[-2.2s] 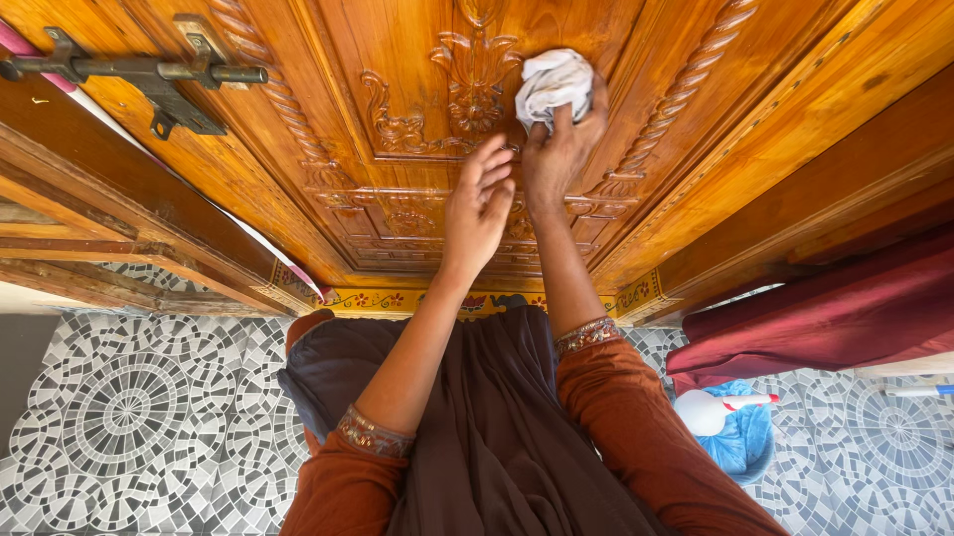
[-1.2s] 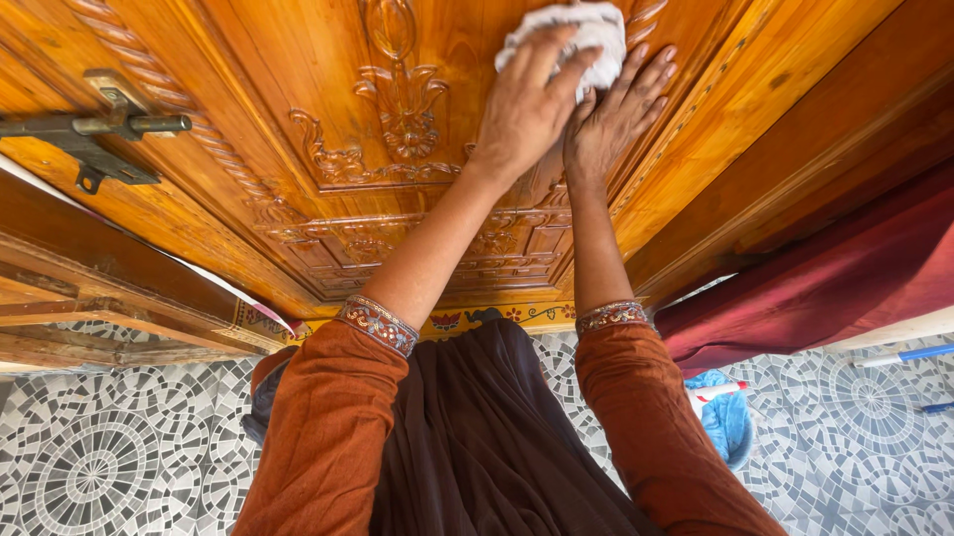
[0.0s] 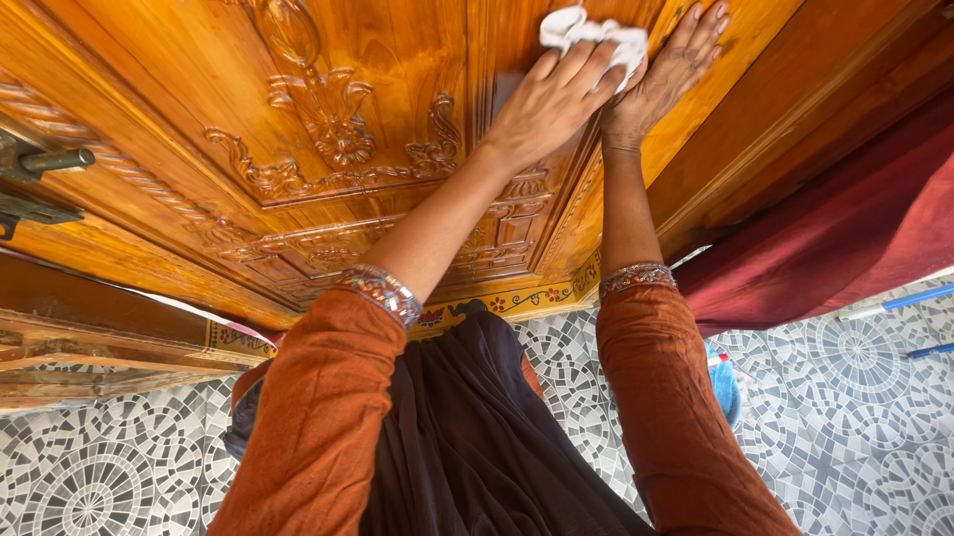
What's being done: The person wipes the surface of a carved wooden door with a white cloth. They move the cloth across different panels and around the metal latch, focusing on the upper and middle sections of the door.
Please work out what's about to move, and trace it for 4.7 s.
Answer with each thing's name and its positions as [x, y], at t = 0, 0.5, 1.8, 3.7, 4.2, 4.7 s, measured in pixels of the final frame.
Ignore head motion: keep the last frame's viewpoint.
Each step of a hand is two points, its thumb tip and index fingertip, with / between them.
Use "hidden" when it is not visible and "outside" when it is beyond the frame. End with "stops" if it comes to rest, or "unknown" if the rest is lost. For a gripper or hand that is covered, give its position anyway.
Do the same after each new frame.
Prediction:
white cloth: [593, 48] [441, 107] [187, 105] [175, 70] [242, 42] [319, 18]
left hand: [585, 92]/[613, 62] [447, 127]/[465, 96] [142, 183]/[90, 139] [127, 182]/[96, 154] [131, 184]/[85, 146] [295, 162]/[251, 109]
right hand: [643, 50]/[703, 8] [598, 103]/[633, 69] [206, 138]/[135, 97] [187, 79]/[145, 64] [261, 69]/[203, 54] unknown

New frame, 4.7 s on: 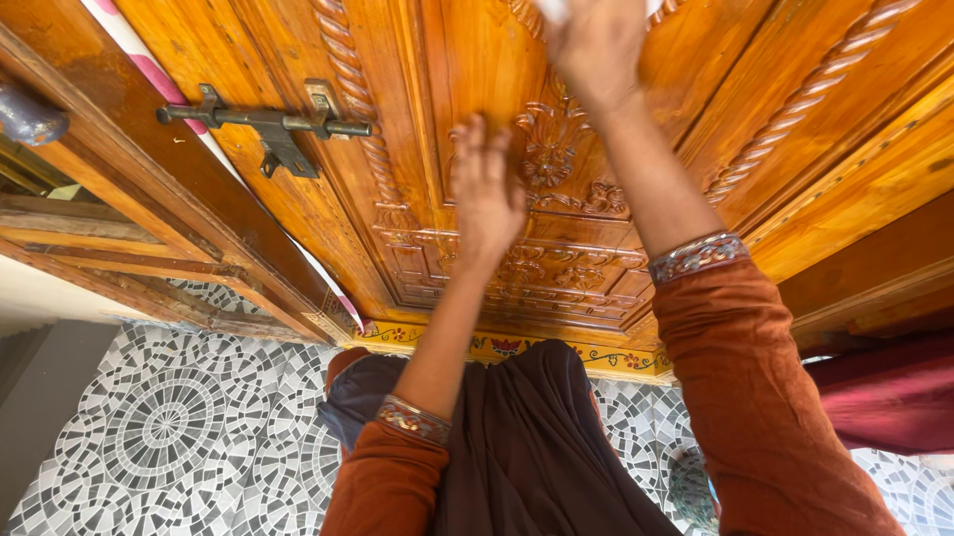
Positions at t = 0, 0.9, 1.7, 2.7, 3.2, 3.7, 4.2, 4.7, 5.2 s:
white cloth: [588, 69] [718, 65] outside outside hidden hidden hidden hidden hidden
left hand: [504, 180]/[499, 127] [568, 237]/[551, 187] [601, 126]/[596, 66] unknown

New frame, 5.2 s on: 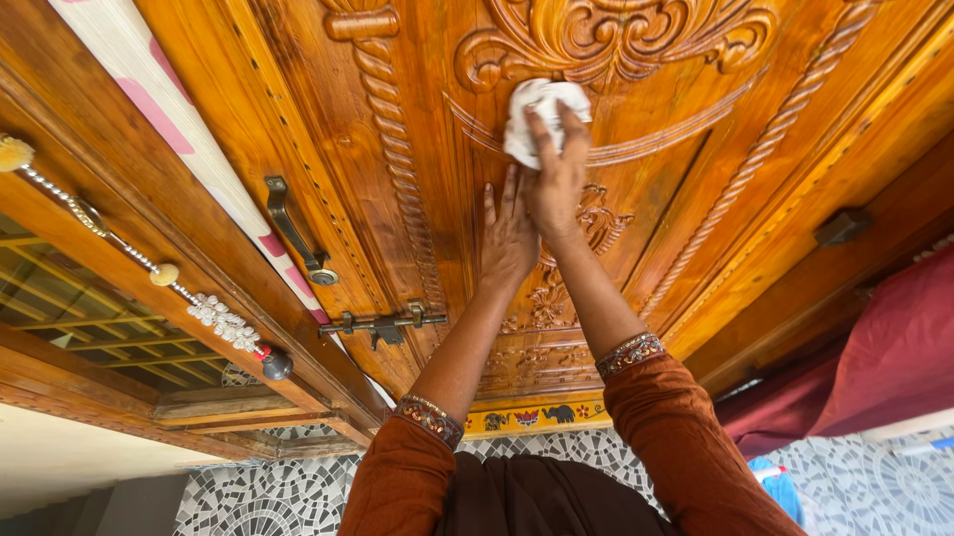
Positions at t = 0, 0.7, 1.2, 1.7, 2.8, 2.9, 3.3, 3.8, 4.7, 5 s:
white cloth: [546, 119] [663, 130] [738, 101] [713, 112] [528, 147] [515, 140] [443, 159] [376, 146] [326, 145] [330, 200]
left hand: [530, 214]/[536, 179] [601, 230]/[611, 194] [608, 221]/[627, 185] [604, 224]/[622, 185] [572, 198]/[538, 152] [554, 186]/[527, 146] [448, 166]/[449, 137] [376, 147]/[345, 123] [341, 144]/[290, 118] [335, 193]/[311, 167]
right hand: [534, 145]/[532, 105] [650, 168]/[650, 119] [712, 125]/[740, 89] [683, 137]/[705, 103] [524, 196]/[548, 142] [524, 199]/[551, 140] [527, 191]/[530, 158] [512, 205]/[515, 171] [515, 213]/[519, 179] [514, 218]/[517, 183]

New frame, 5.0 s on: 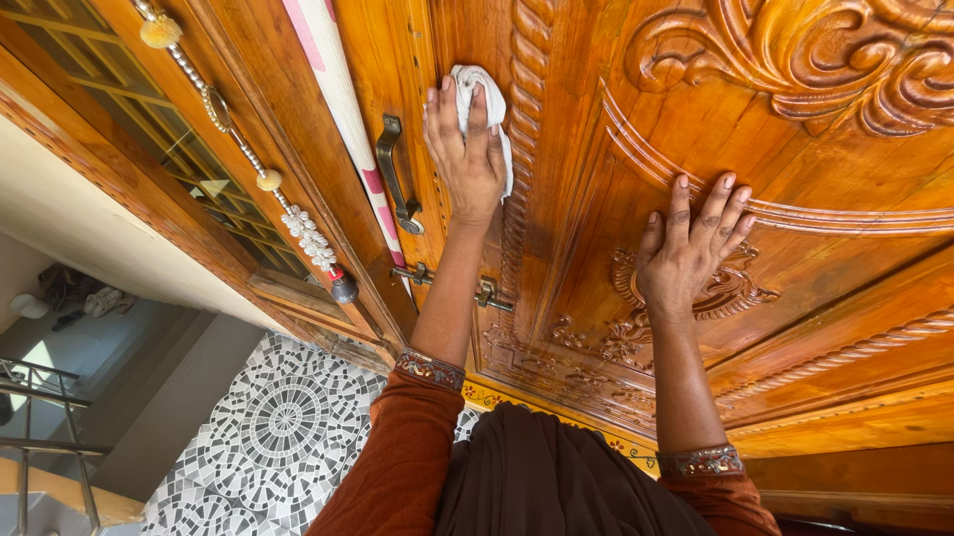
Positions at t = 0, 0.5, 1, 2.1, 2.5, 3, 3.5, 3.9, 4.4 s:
white cloth: [479, 119] [465, 120] [571, 147] [790, 142] [762, 137] [817, 172] [901, 194] outside outside
left hand: [485, 114]/[475, 77] [478, 121]/[466, 86] [583, 165]/[592, 133] [685, 174]/[701, 117] [681, 191]/[700, 137] [702, 217]/[737, 165] [731, 234]/[748, 174] [734, 236]/[743, 171] [781, 258]/[799, 192]
right hand: [658, 213]/[681, 175] [648, 206]/[683, 172] [619, 200]/[648, 167] [738, 177]/[789, 150] [736, 171]/[780, 151] [795, 203]/[832, 161] [867, 213]/[949, 199] [925, 213]/outside outside

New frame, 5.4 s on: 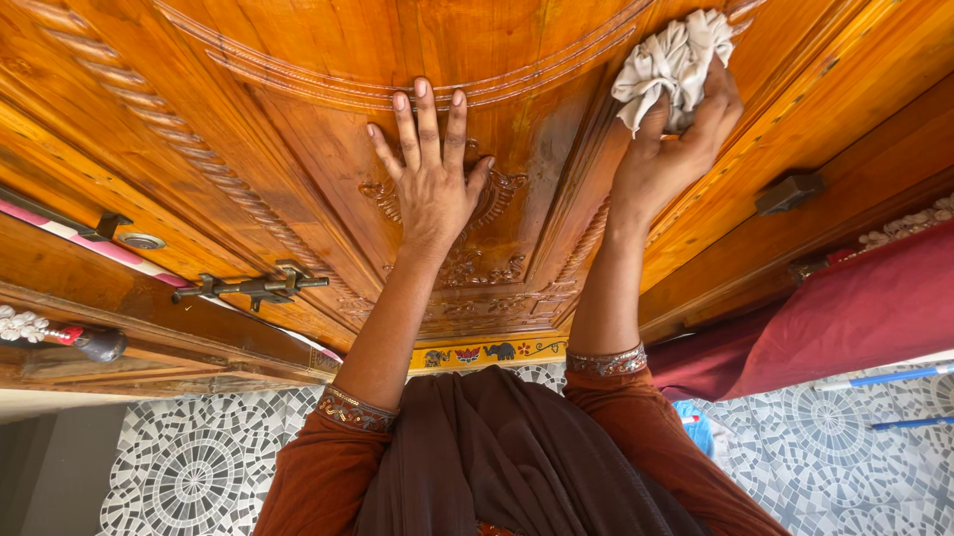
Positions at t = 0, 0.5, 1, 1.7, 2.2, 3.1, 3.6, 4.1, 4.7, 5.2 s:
white cloth: [671, 67] [657, 101] [624, 129] [661, 121] [624, 148] [729, 128] [729, 110] [776, 60] [774, 41] [739, 24]
left hand: [489, 159]/[457, 98] [490, 161]/[463, 103] [486, 166]/[460, 116] [486, 169]/[465, 118] [495, 167]/[472, 114] [577, 188]/[616, 152] [593, 190]/[625, 153] [611, 205]/[630, 153] [688, 235]/[703, 188] [758, 352]/[812, 287]
right hand: [660, 99]/[691, 73] [652, 128]/[683, 100] [630, 148]/[660, 123] [651, 149]/[681, 128] [627, 166]/[660, 139] [728, 146]/[768, 123] [731, 134]/[776, 103] [766, 94]/[811, 63] [766, 68]/[827, 24] [725, 71]/[774, 21]

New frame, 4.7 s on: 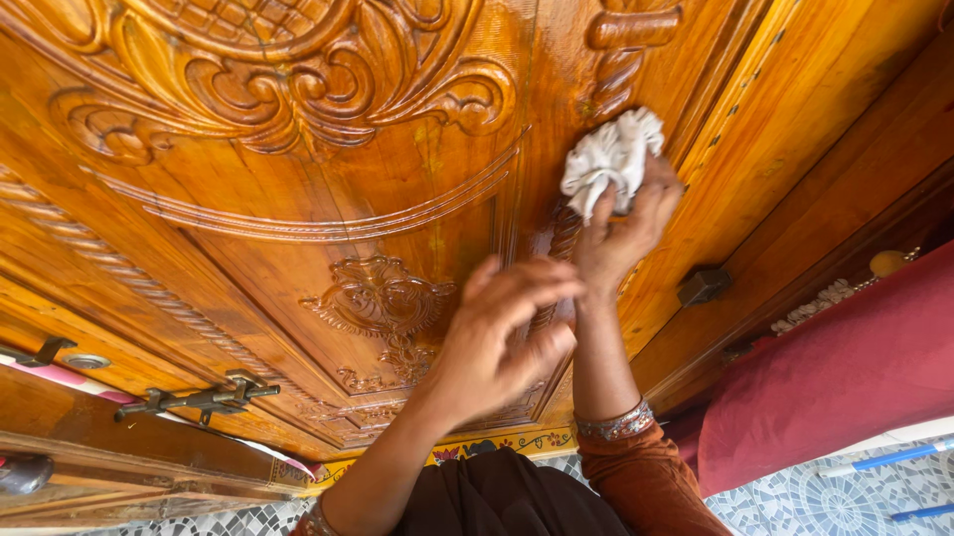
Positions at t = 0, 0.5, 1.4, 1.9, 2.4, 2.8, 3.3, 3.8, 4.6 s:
white cloth: [611, 159] [575, 149] [626, 99] [634, 111] [638, 137] [615, 163] [614, 197] [592, 237] [585, 267]
left hand: [558, 336]/[564, 290] [566, 471]/[600, 396] [492, 243]/[480, 182] [489, 242]/[487, 190] [492, 242]/[490, 191] [489, 246]/[486, 194] [487, 246]/[481, 194] [488, 259]/[473, 205] [490, 267]/[474, 218]
right hand: [614, 180]/[646, 145] [577, 186]/[599, 146] [618, 136]/[650, 100] [625, 139]/[658, 106] [632, 170]/[664, 136] [616, 192]/[642, 160] [611, 220]/[637, 196] [591, 257]/[613, 230] [583, 285]/[603, 263]

